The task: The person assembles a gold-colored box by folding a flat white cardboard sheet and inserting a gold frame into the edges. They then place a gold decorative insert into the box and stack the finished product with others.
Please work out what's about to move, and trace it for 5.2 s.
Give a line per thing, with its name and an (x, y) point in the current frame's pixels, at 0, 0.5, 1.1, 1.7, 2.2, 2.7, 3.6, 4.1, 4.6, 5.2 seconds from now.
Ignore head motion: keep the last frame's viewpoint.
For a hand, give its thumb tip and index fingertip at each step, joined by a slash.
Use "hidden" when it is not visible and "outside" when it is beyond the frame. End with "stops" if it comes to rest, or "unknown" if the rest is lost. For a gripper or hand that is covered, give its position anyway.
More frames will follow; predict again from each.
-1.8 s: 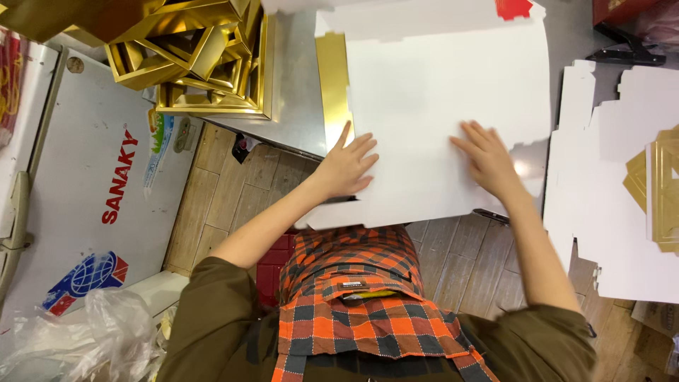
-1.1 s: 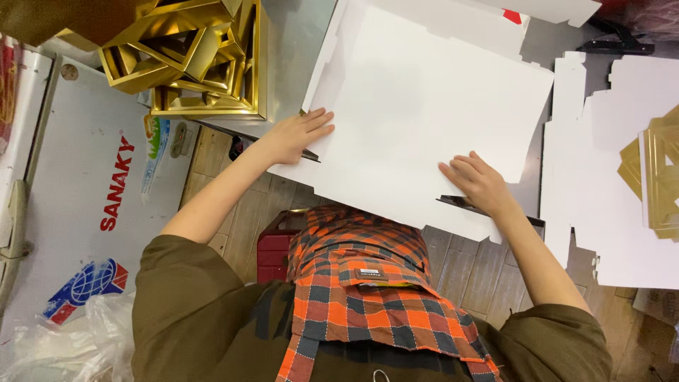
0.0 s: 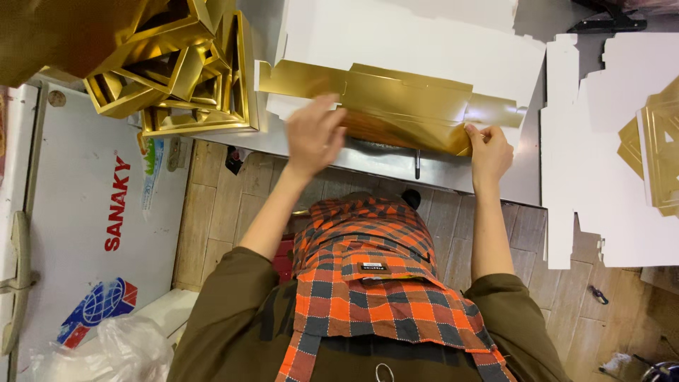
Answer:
white and gold cardboard box blank: (403, 64) (408, 61) (408, 63) (410, 78) (414, 81) (405, 77) (404, 66) (411, 64) (406, 65) (407, 74)
left hand: (341, 128)/(341, 108) (399, 126)/(398, 86) (391, 144)/(391, 86) (387, 145)/(386, 85) (385, 137)/(385, 124) (383, 150)/(378, 118) (378, 117)/(384, 101) (381, 108)/(378, 111) (381, 144)/(382, 114) (384, 145)/(378, 137)
right hand: (469, 126)/(480, 138) (408, 109)/(440, 69) (411, 143)/(421, 79) (403, 137)/(419, 93) (425, 141)/(426, 135) (414, 146)/(421, 118) (415, 133)/(419, 106) (426, 113)/(424, 113) (410, 148)/(420, 121) (410, 150)/(420, 122)

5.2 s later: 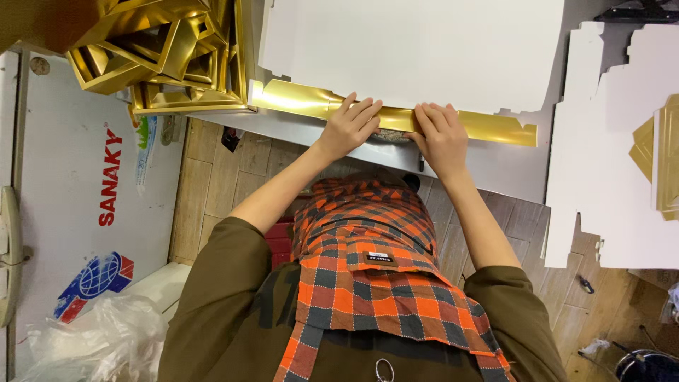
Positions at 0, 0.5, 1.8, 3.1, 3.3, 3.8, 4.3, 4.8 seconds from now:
white and gold cardboard box blank: (408, 51) (408, 57) (403, 32) (436, 40) (448, 59) (429, 70) (417, 52) (416, 29)
left hand: (379, 127)/(373, 118) (379, 130)/(375, 121) (371, 99)/(364, 72) (417, 76)/(419, 55) (430, 139)/(441, 117) (333, 155)/(374, 109) (335, 109)/(351, 99) (360, 82)/(344, 35)
right hand: (407, 134)/(418, 105) (410, 133)/(415, 116) (418, 101)/(433, 82) (400, 84)/(411, 62) (429, 96)/(426, 73) (444, 169)/(445, 111) (468, 137)/(453, 122) (459, 91)/(495, 48)

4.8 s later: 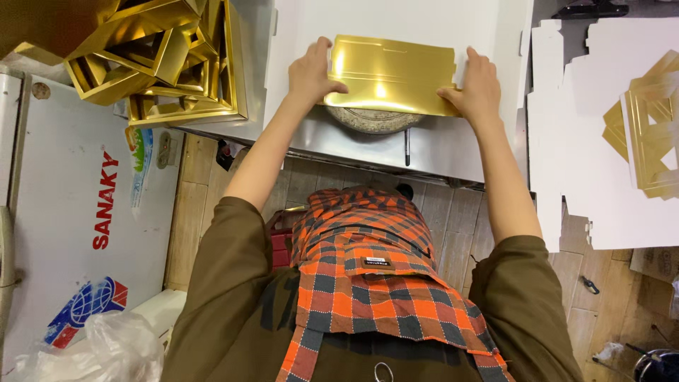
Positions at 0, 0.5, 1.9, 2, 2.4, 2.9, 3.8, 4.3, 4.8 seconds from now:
white and gold cardboard box blank: (395, 37) (390, 32) (396, 51) (396, 51) (397, 48) (395, 49) (392, 51) (393, 51) (393, 43)
left hand: (346, 91)/(327, 47) (380, 116)/(383, 48) (373, 128)/(370, 91) (373, 123)/(373, 88) (375, 113)/(374, 85) (372, 126)/(373, 99) (379, 129)/(376, 104) (378, 135)/(370, 118) (385, 114)/(368, 88)
right hand: (441, 93)/(471, 51) (394, 115)/(398, 56) (404, 129)/(418, 89) (405, 122)/(415, 82) (406, 111)/(420, 86) (401, 123)/(411, 99) (404, 131)/(420, 96) (403, 134)/(416, 111) (409, 108)/(423, 88)

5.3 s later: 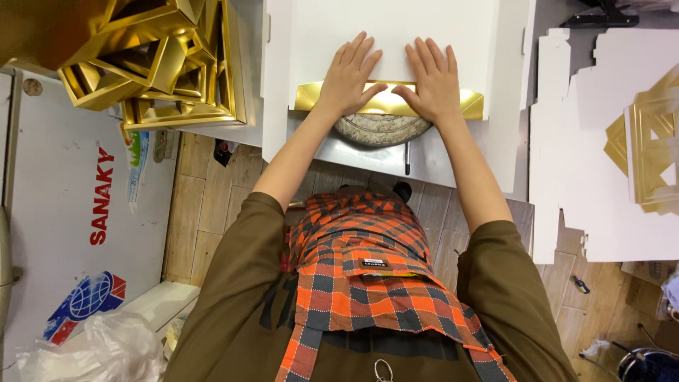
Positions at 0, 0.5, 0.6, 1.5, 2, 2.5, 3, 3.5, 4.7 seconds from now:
white and gold cardboard box blank: (393, 37) (395, 33) (397, 34) (394, 47) (395, 59) (410, 67) (414, 69) (398, 71) (406, 81)
left hand: (387, 84)/(378, 50) (391, 106)/(392, 61) (379, 74)/(371, 44) (294, 89)/(280, 68) (254, 53)/(298, 65) (329, 78)/(321, 71) (329, 75)/(311, 36) (354, 74)/(350, 70) (305, 151)/(331, 122)
right hand: (390, 89)/(410, 45) (389, 105)/(402, 56) (394, 93)/(406, 51) (408, 156)/(412, 148) (381, 165)/(376, 158) (376, 176)/(378, 170) (522, 96)/(521, 93) (458, 104)/(472, 79) (494, 167)/(472, 129)

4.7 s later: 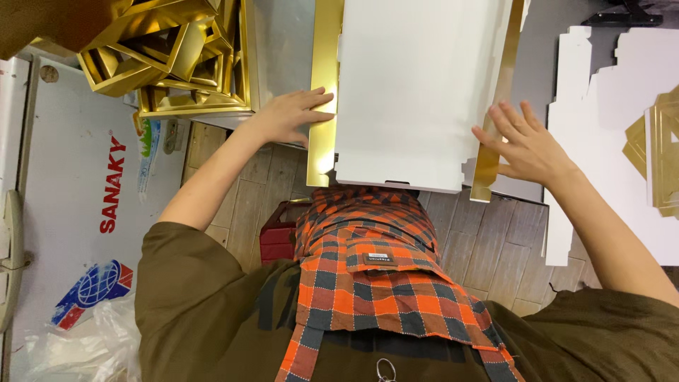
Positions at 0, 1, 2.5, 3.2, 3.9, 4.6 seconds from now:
white and gold cardboard box blank: (408, 76) (402, 67) (406, 63) (414, 47) (371, 33) (354, 56)
left hand: (304, 146)/(331, 117) (365, 99)/(397, 72) (337, 122)/(344, 115) (349, 116)/(341, 89) (430, 137)/(452, 89) (472, 54)/(474, 27)
right hand: (495, 166)/(473, 127) (412, 103)/(421, 103) (511, 101)/(518, 93) (466, 114)/(492, 95) (470, 78)/(482, 57) (489, 48)/(474, 34)

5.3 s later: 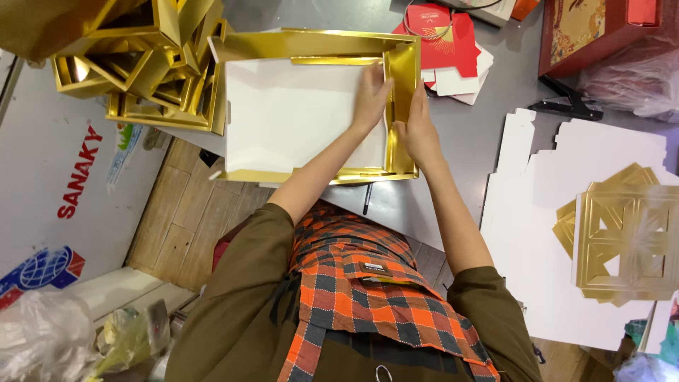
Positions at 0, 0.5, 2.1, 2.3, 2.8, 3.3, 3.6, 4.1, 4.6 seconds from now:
white and gold cardboard box blank: (313, 111) (336, 126) (370, 126) (371, 127) (372, 126) (379, 110) (376, 112) (377, 106) (378, 104)
left hand: (393, 76)/(381, 56) (379, 10)/(378, 10) (333, 21)/(337, 22) (344, 22)/(349, 16) (338, 23)/(352, 11) (342, 14)/outside (294, 174)/(326, 156) (343, 131)/(352, 110) (353, 134)/(362, 127)
right hand: (397, 125)/(424, 82) (430, 102)/(447, 74) (446, 48)/(443, 40) (447, 48)/(444, 43) (446, 50)/(440, 33) (454, 27)/(462, 1) (436, 190)/(416, 167) (398, 132)/(403, 126) (392, 128)/(397, 128)

